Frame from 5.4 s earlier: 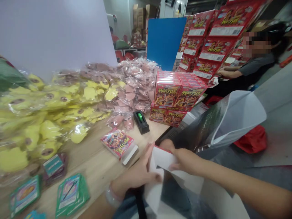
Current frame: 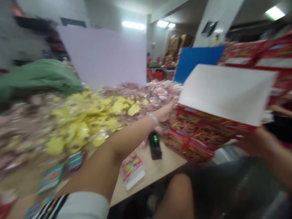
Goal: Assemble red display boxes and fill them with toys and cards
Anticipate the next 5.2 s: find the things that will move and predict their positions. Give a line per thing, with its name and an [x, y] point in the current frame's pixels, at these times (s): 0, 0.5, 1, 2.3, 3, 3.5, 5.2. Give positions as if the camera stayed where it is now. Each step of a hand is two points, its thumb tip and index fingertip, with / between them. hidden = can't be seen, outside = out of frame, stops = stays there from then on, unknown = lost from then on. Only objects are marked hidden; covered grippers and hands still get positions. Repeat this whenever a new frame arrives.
large red display box with white lid: [224, 100] hidden hidden hidden hidden hidden [168, 101]
small red printed toy box: [133, 169] [133, 169] [133, 169] [133, 169] [133, 169] [133, 169] [120, 158]
bunch of trading cards: hidden hidden hidden [64, 208] [73, 185] outside hidden
pink toy in clear bag: hidden hidden hidden [125, 153] [125, 153] [125, 153] [133, 142]
left hand: [175, 102]/[182, 107] outside/[42, 210] outside outside outside outside/[62, 206] [116, 173]/[120, 147]

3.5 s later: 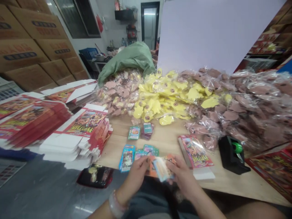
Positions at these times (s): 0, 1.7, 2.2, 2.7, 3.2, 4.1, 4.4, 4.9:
small red printed toy box: [195, 153] [186, 143] [185, 137] [210, 203] outside outside outside outside
bunch of trading cards: [161, 168] hidden [215, 143] hidden hidden hidden hidden hidden
pink toy in clear bag: [209, 142] [202, 134] [213, 133] hidden hidden hidden hidden hidden
left hand: [151, 158]/[154, 154] [188, 154]/[191, 133] [193, 150]/[193, 127] [217, 195]/[207, 160] outside/[211, 208] [211, 216]/[206, 203] [211, 213]/[195, 176] outside/[195, 177]
right hand: [167, 158]/[167, 158] [201, 141]/[204, 140] [237, 142]/[232, 143] [232, 176]/[223, 173] outside/[223, 199] [236, 214]/[214, 202] [236, 214]/[212, 200] [215, 210]/[200, 197]

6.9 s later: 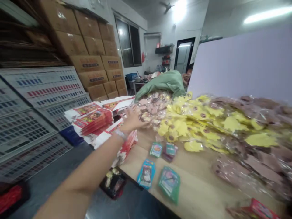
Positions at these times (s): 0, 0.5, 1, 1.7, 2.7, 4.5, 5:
small red printed toy box: [114, 133] [212, 181] hidden hidden outside [256, 215] outside

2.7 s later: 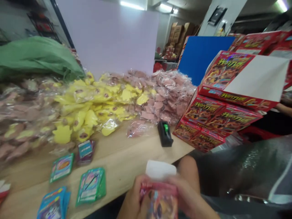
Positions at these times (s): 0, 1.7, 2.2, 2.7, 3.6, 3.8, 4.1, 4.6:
small red printed toy box: [160, 198] [148, 147] [154, 153] [143, 162] [143, 162] [143, 162] [143, 162] [141, 169]
bunch of trading cards: hidden hidden hidden [92, 184] [91, 168] [88, 192] [100, 180] [120, 165]
left hand: [149, 186]/[149, 177] [142, 149]/[146, 139] [127, 158]/[119, 133] outside/[60, 217] outside/[19, 217] outside [82, 187]/[90, 182] [132, 171]/[147, 162]
right hand: [163, 173]/[153, 174] [163, 148]/[165, 156] [150, 158]/[153, 152] [92, 202]/[86, 197] [96, 169]/[98, 171] [93, 200]/[90, 205] [112, 167]/[115, 173] unknown

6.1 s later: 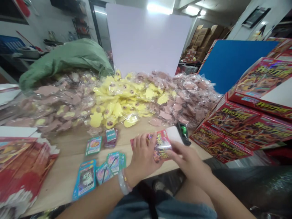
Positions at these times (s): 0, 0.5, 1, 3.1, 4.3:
small red printed toy box: [154, 146] [168, 197] [174, 214] [166, 143] hidden
left hand: [163, 158]/[156, 134] [162, 188]/[155, 161] [169, 205]/[162, 184] [166, 143]/[170, 135] [29, 147]/outside
right hand: [169, 149]/[167, 141] [185, 160]/[179, 159] [180, 177]/[168, 174] [186, 134]/[186, 137] unknown

